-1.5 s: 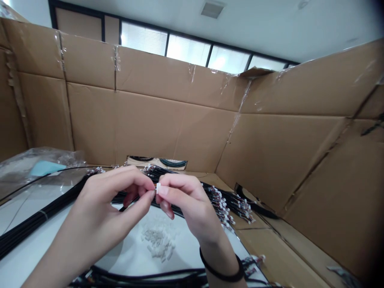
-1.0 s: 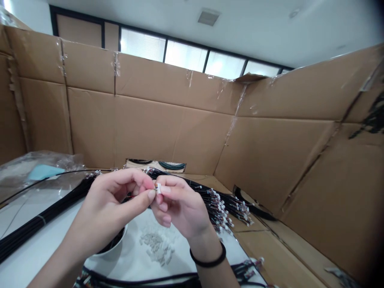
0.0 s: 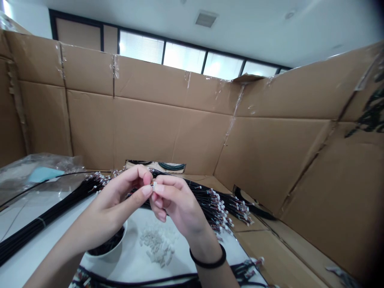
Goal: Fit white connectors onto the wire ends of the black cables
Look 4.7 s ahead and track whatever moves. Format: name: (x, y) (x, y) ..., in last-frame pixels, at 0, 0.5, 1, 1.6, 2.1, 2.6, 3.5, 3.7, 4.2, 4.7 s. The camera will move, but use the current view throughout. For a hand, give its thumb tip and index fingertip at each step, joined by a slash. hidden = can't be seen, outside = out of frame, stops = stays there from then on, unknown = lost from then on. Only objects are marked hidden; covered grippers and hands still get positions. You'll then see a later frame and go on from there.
black cable with colored wire ends: (127, 198) hidden hidden (138, 182) (109, 212) (111, 214) (119, 207) (119, 200) (119, 209) (124, 201)
left hand: (155, 182)/(151, 193) (151, 174)/(147, 184) (147, 174)/(144, 181) (142, 174)/(136, 180) (147, 174)/(144, 182) (147, 180)/(148, 187) (153, 189)/(149, 196) (142, 179)/(146, 188) (147, 188)/(153, 194) (148, 188)/(150, 185)
right hand: (153, 186)/(156, 201) (146, 179)/(145, 190) (141, 176)/(146, 190) (139, 189)/(145, 195) (148, 177)/(149, 185) (150, 177)/(154, 191) (160, 178)/(158, 195) (160, 177)/(157, 194) (162, 173)/(159, 192) (160, 172)/(157, 191)

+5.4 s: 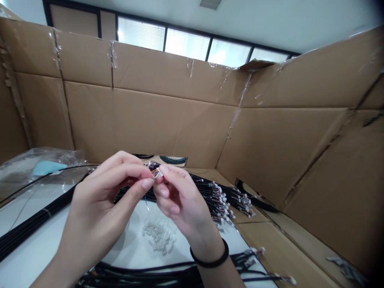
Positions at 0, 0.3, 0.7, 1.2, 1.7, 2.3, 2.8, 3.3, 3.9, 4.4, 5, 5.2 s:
small white connector: (160, 172) (157, 172) (156, 173) (148, 181) (143, 183) (141, 182) (146, 178) (147, 178) (150, 178) (149, 176) (149, 179) (148, 179)
black cable with colored wire ends: (120, 196) (118, 195) (120, 195) (112, 202) (111, 205) (115, 200) (114, 197) (112, 194) (111, 196) (109, 194) (109, 196) (109, 197)
left hand: (148, 176)/(152, 185) (143, 172)/(150, 183) (140, 175)/(149, 181) (141, 183)/(147, 197) (137, 183)/(141, 197) (134, 181)/(138, 198) (141, 183)/(146, 190) (136, 179)/(143, 185) (135, 181)/(150, 188) (135, 176)/(149, 184) (137, 181)/(151, 189) (138, 182)/(150, 191)
right hand: (160, 164)/(159, 183) (158, 165)/(157, 184) (158, 165)/(156, 184) (148, 172)/(150, 190) (142, 176)/(148, 192) (140, 175)/(144, 191) (146, 169)/(150, 189) (146, 171)/(151, 189) (150, 171)/(155, 188) (148, 175)/(152, 189) (138, 191)/(149, 187) (137, 189)/(149, 187)

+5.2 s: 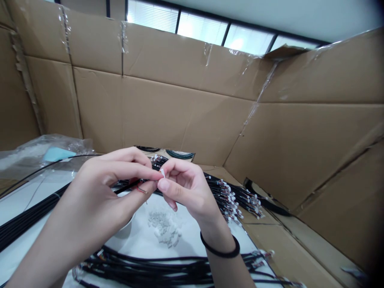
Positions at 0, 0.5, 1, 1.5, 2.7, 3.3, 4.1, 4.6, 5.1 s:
small white connector: (163, 173) (160, 171) (164, 172) (167, 173) (161, 182) (161, 177) (153, 180) stops
black cable with colored wire ends: (121, 190) (121, 189) (50, 230) (122, 188) (126, 194) (123, 193) (128, 191) (129, 194) (131, 193)
left hand: (152, 175)/(165, 186) (150, 177)/(166, 183) (148, 166)/(159, 173) (153, 170)/(162, 179) (152, 180)/(158, 196) (147, 175)/(159, 189) (141, 177)/(146, 197) (139, 182)/(146, 201) (135, 184)/(146, 198)
right hand: (152, 183)/(162, 181) (163, 177)/(158, 184) (167, 168)/(161, 176) (168, 162)/(172, 184) (162, 175)/(169, 192) (161, 169)/(166, 188) (152, 174)/(158, 190) (152, 178)/(156, 192) (151, 178)/(156, 194)

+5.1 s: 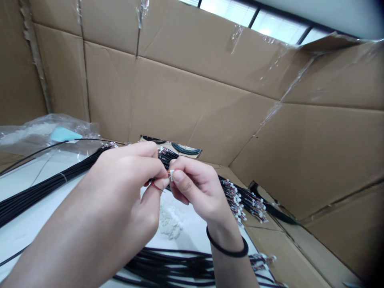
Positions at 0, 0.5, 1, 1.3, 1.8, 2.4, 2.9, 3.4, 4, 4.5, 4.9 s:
small white connector: (172, 175) (171, 176) (169, 177) (168, 177) (166, 174) (178, 168) (183, 167) (181, 169) (181, 170) (181, 169) (180, 164)
black cable with colored wire ends: (146, 183) (146, 180) (42, 207) (41, 212) (45, 204) (42, 223) (33, 233) (151, 178) (145, 177) (144, 177) (147, 175)
left hand: (151, 174)/(162, 191) (150, 172)/(160, 189) (152, 175)/(157, 193) (151, 174)/(160, 191) (156, 171)/(156, 189) (168, 168)/(171, 172) (167, 164)/(166, 185) (169, 164)/(174, 179) (167, 165)/(173, 181) (169, 162)/(175, 176) (164, 156)/(173, 170)
right hand: (171, 169)/(172, 188) (170, 170)/(172, 186) (168, 171)/(170, 187) (168, 171)/(169, 186) (164, 168)/(167, 188) (178, 160)/(180, 182) (184, 160)/(186, 183) (184, 161)/(186, 183) (182, 162)/(182, 182) (183, 161)/(184, 182) (180, 157)/(182, 180)

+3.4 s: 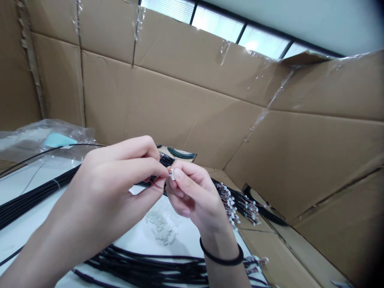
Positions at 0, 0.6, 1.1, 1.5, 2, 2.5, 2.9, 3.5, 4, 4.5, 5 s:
small white connector: (172, 174) (172, 175) (172, 174) (171, 170) (180, 164) (189, 167) (186, 167) (187, 172) (185, 181) hidden hidden
black cable with colored wire ends: (143, 184) (137, 183) (137, 183) (139, 181) (51, 244) (71, 220) (88, 180) (98, 168) (103, 163) (111, 170) (108, 167)
left hand: (160, 170)/(164, 184) (159, 171)/(164, 186) (160, 168)/(165, 182) (155, 162)/(163, 176) (170, 178)/(171, 195) (178, 164)/(189, 182) (181, 159)/(197, 172) (179, 164)/(186, 188) (179, 171)/(179, 196) (185, 172)/(192, 182) (190, 167)/(191, 179)
right hand: (173, 167)/(176, 187) (172, 168)/(173, 186) (173, 167)/(175, 187) (171, 164)/(173, 185) (180, 157)/(182, 181) (192, 159)/(187, 184) (190, 162)/(179, 180) (192, 165)/(186, 192) (195, 177)/(194, 170) (200, 173)/(191, 183) (193, 169)/(184, 181)

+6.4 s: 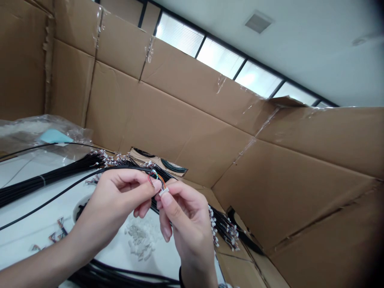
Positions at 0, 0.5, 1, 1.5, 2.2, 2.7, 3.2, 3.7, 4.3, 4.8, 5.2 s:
small white connector: (164, 192) (171, 190) (170, 197) (159, 202) (156, 193) (155, 193) hidden hidden hidden (149, 199) (154, 201)
black cable with colored wire ends: (93, 174) (90, 177) (96, 172) (83, 185) (84, 176) (81, 173) (77, 178) (75, 184) (71, 203) (70, 184) (70, 184)
left hand: (162, 184)/(149, 207) (161, 177)/(159, 192) (162, 199)/(165, 184) (152, 197)/(152, 202) (156, 190)/(152, 193) (153, 188)/(156, 189) (154, 201)/(159, 196) (153, 204)/(157, 204) (150, 195)/(149, 202) (147, 190)/(139, 201) (156, 201)/(132, 207)
right hand: (163, 190)/(157, 204) (172, 189)/(169, 201) (171, 196)/(169, 204) (160, 200)/(158, 211) (156, 191)/(153, 203) (153, 194)/(151, 201) (149, 205)/(150, 202) (158, 203)/(152, 208) (158, 204)/(152, 213) (142, 206)/(145, 194) (148, 203)/(144, 200)

